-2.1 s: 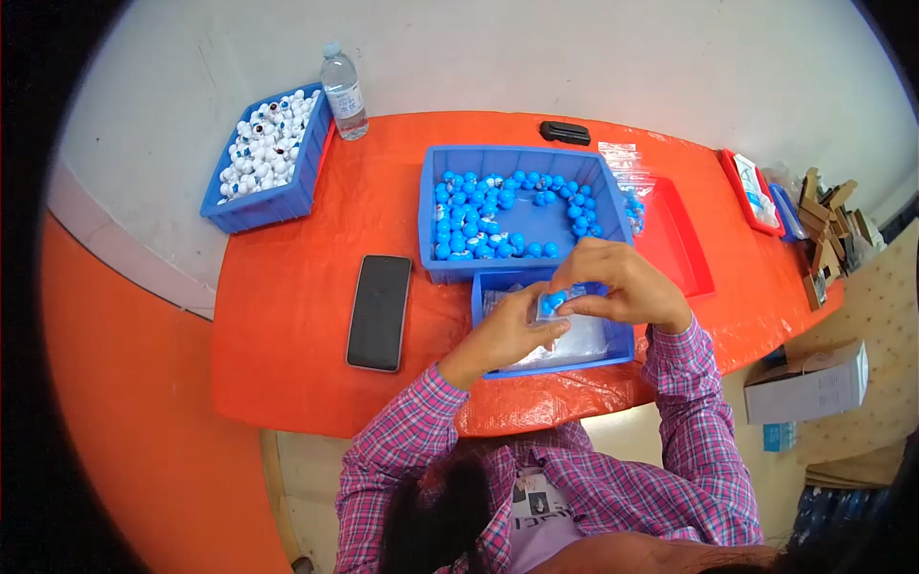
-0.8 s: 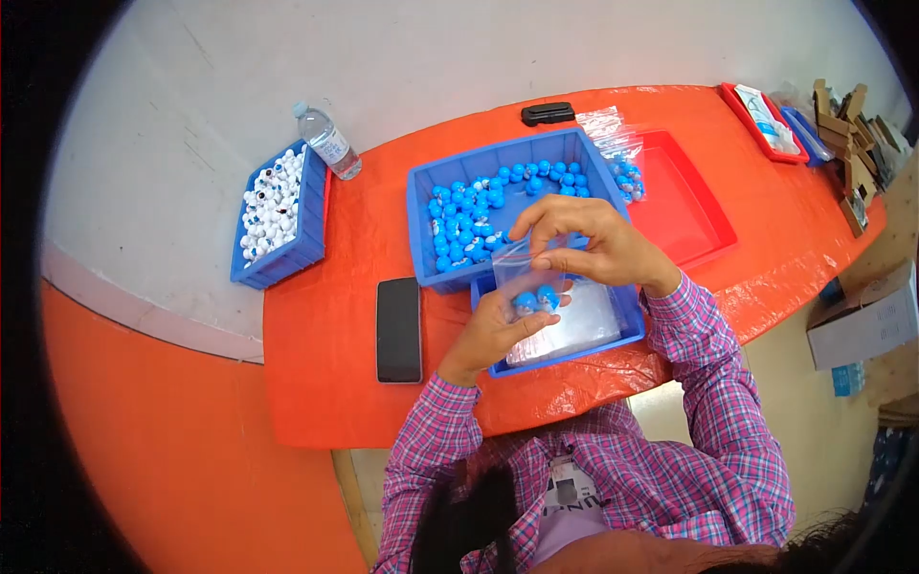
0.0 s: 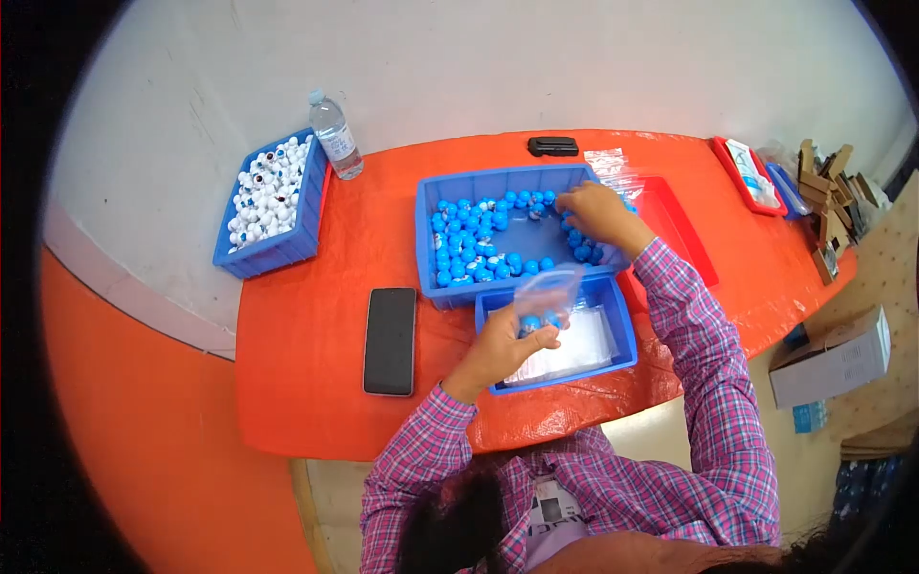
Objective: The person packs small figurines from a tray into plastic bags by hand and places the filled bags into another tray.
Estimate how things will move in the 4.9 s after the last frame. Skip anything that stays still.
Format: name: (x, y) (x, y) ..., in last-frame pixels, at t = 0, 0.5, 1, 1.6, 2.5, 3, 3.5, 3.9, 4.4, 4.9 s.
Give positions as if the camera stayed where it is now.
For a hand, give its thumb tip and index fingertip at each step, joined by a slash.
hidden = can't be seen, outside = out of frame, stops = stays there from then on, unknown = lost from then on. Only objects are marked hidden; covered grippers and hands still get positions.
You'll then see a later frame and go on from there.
clear zip bag: (546, 300) (528, 282) (536, 298) (546, 303) (544, 302) (549, 306) (549, 308) (545, 300) (535, 302) (528, 297)
blue and white figurine: hidden (540, 211) (553, 271) (557, 274) (545, 306) (543, 312) (545, 314) (540, 306) (529, 308) (513, 306)
blue and white figurine: hidden hidden hidden hidden hidden (536, 214) (539, 209) (546, 209) (558, 275) (543, 267)
left hand: (558, 336)/(565, 302) (549, 313)/(551, 278) (542, 314)/(535, 281) (553, 323)/(553, 300) (561, 335)/(563, 298) (560, 334)/(566, 301) (562, 336)/(569, 304) (558, 330)/(559, 293) (548, 325)/(546, 291) (537, 323)/(532, 291)
right hand: (568, 214)/(565, 211) (565, 219)/(563, 215) (552, 262)/(557, 256) (571, 285)/(564, 267) (563, 300)/(570, 292) (568, 199)/(565, 195) (545, 211)/(541, 202) (558, 218)/(550, 196) (580, 280)/(571, 259) (566, 281)/(554, 263)

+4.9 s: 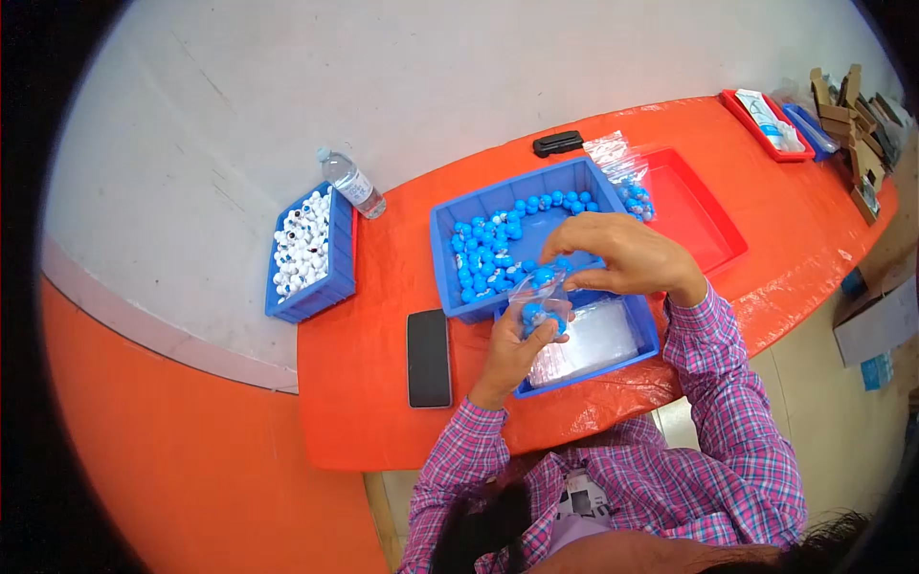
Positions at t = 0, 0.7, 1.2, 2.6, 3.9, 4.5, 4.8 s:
clear zip bag: (541, 303) (536, 294) (522, 290) (523, 278) (485, 285) (487, 295) (506, 294)
blue and white figurine: hidden (555, 320) (551, 314) (557, 296) hidden hidden hidden
blue and white figurine: (549, 273) (553, 294) (538, 284) (539, 275) hidden hidden hidden
left hand: (557, 326)/(550, 295) (552, 321)/(546, 282) (539, 314)/(541, 283) (520, 315)/(522, 289) (510, 304)/(498, 269) (523, 307)/(503, 272) (542, 319)/(524, 281)
right hand: (570, 283)/(555, 268) (560, 264)/(560, 252) (536, 267)/(539, 263) (535, 246)/(531, 248) (532, 300)/(524, 274) (528, 292)/(529, 275) (524, 290)/(523, 280)

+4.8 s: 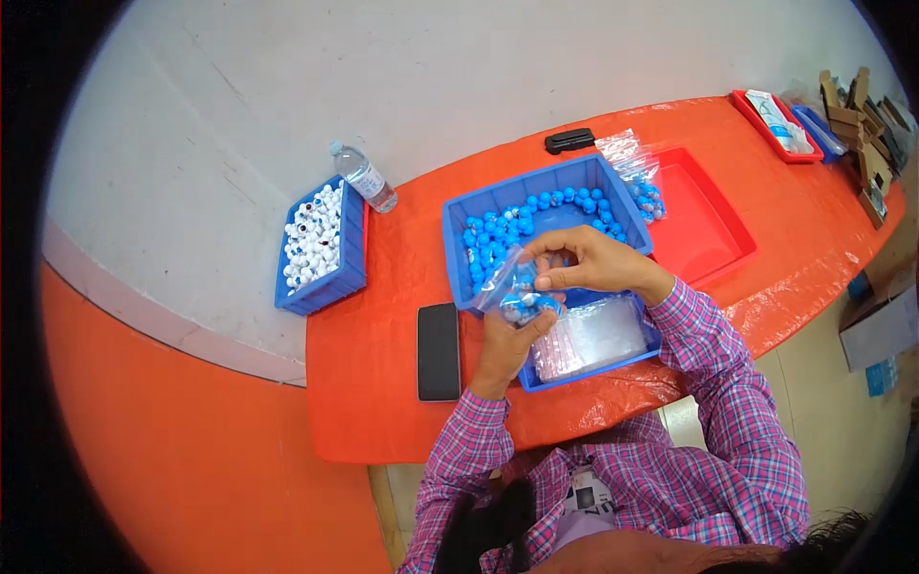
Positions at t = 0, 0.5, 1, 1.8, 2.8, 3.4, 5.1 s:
clear zip bag: (517, 288) (519, 278) (526, 294) (530, 281) (555, 309) (582, 223) (654, 199)
left hand: (552, 314)/(535, 276) (550, 317)/(536, 289) (560, 320)/(546, 291) (549, 318)/(540, 273) (540, 307)/(533, 292) (531, 310)/(526, 305) unknown
right hand: (536, 284)/(534, 274) (538, 256)/(544, 254) (538, 270)/(541, 266) (541, 252)/(545, 249) (551, 292)/(552, 291) (622, 191)/(622, 189) unknown

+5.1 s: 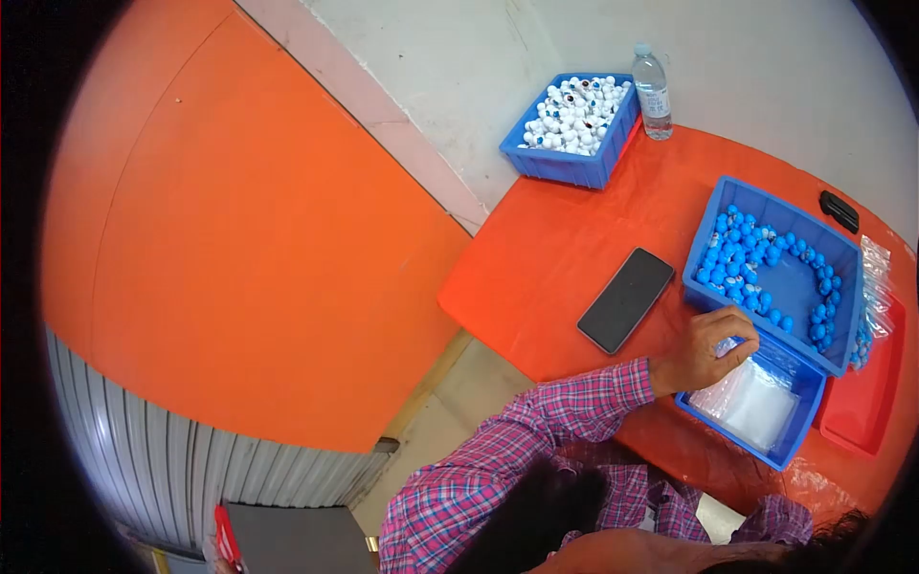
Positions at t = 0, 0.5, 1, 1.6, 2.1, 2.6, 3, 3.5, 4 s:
clear zip bag: hidden hidden hidden (735, 388) (739, 388) (749, 344) (744, 336) (726, 315) (725, 323)

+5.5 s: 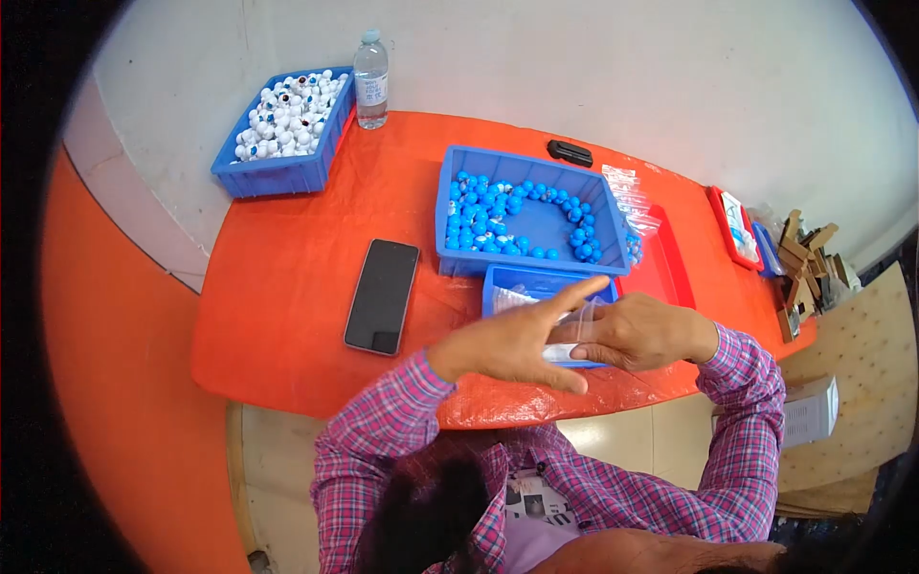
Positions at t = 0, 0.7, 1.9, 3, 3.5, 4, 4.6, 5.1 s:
clear zip bag: (560, 331) (529, 284) (533, 290) (537, 294) (539, 294) (530, 305) (522, 292) (537, 294)
blue and white figurine: hidden hidden (564, 233) (543, 282) hidden hidden hidden (523, 328)
blue and white figurine: hidden hidden hidden (508, 202) (550, 257) (530, 294) (523, 293) (542, 326)
left hand: (579, 368)/(596, 289) (551, 299)/(562, 263) (554, 313)/(559, 271) (556, 301)/(559, 272) (553, 302)/(557, 275) (551, 314)/(553, 279) (537, 322)/(539, 275) (540, 324)/(551, 290)
right hand: (582, 350)/(567, 341) (528, 240)/(525, 232) (567, 237)/(557, 219) (517, 207)/(510, 194) (555, 256)/(547, 237) (547, 299)/(540, 283) (546, 294)/(552, 281) (557, 274)/(561, 268)

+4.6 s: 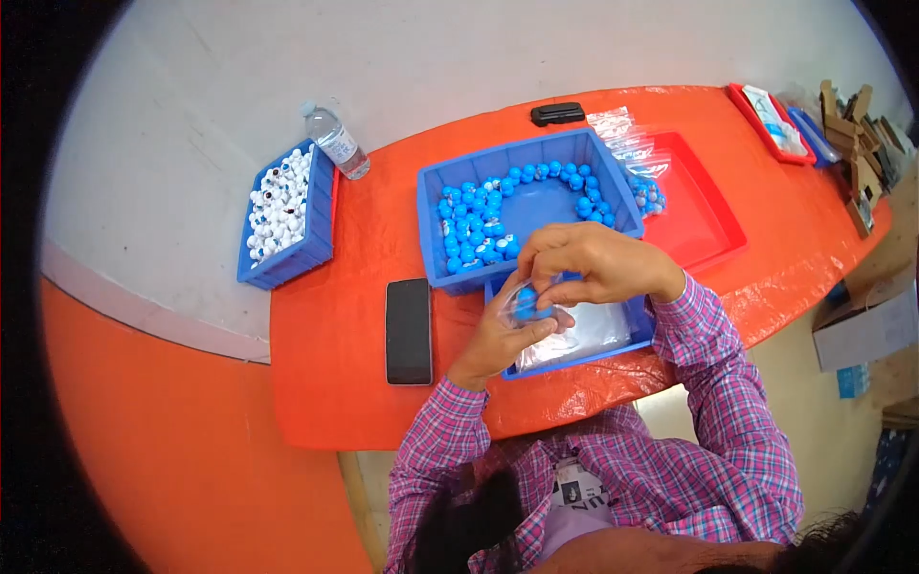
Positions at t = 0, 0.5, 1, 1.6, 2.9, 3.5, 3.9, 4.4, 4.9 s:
clear zip bag: (526, 301) (538, 301) (536, 291) (522, 268) (553, 292) (539, 284) (533, 278) (541, 283) (525, 273)
blue and white figurine: hidden (540, 334) (524, 319) (519, 308) (536, 319) (526, 312) (521, 308) (517, 315) (510, 307)
blue and white figurine: (527, 301) (560, 326) (542, 311) (537, 297) (555, 312) (551, 315) (548, 317) (545, 319) (538, 310)
blue and white figurine: hidden hidden hidden (572, 193) (560, 255) (541, 273) (538, 286) (552, 292) (539, 278)
left hand: (554, 324)/(549, 272) (556, 327)/(564, 285) (559, 325)/(566, 294) (554, 307)/(554, 274) (569, 317)/(574, 297) (551, 304)/(552, 275) (553, 309)/(554, 276) (548, 305)/(552, 278) (535, 298)/(539, 266)
right hand: (543, 300)/(547, 285) (542, 280)/(548, 271) (566, 260)/(568, 256) (578, 198)/(574, 196) (572, 271)/(556, 249) (554, 279)/(557, 270) (552, 279)/(549, 262) (580, 220)/(573, 206) (597, 210)/(590, 205)

